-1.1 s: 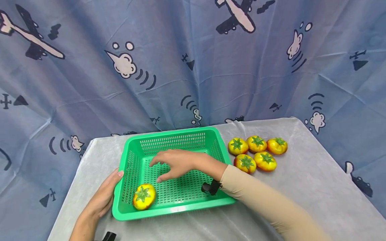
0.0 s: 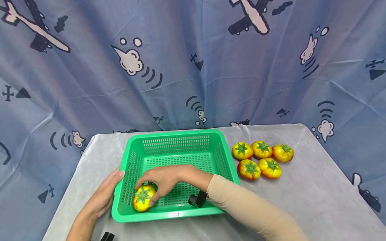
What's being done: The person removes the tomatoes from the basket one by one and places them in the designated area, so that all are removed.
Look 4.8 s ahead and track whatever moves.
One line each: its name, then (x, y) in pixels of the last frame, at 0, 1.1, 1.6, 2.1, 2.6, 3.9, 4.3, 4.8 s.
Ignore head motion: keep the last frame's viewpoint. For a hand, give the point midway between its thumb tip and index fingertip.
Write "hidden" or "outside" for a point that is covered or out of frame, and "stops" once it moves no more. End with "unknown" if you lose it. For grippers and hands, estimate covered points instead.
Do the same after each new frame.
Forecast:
yellow-red tomato with green stem: (144, 198) (145, 193) (145, 192) (144, 189) (161, 175) (199, 169) (217, 166) (229, 161)
right hand: (150, 196) (151, 191) (152, 190) (151, 187) (169, 175) (206, 170) (224, 166) (236, 161)

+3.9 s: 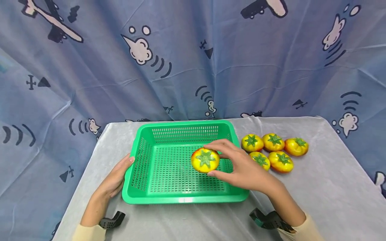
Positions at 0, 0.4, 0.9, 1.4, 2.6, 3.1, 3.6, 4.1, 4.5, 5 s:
yellow-red tomato with green stem: (205, 160) (223, 158) (236, 153) (253, 144) (269, 139) (274, 142) (288, 150) (298, 159) (302, 160) (301, 162)
right hand: (212, 161) (230, 158) (243, 154) (260, 145) (275, 140) (281, 143) (294, 150) (304, 157) (308, 158) (308, 160)

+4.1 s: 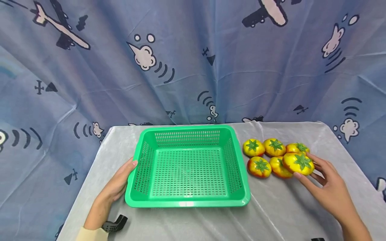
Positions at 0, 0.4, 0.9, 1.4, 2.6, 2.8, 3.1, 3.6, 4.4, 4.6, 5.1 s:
yellow-red tomato with green stem: (299, 163) (303, 165) (302, 166) (303, 167) (306, 167) (309, 168) (310, 170) (309, 172) stops
right hand: (305, 162) (309, 163) (309, 164) (310, 164) (313, 165) (316, 165) (317, 167) stops

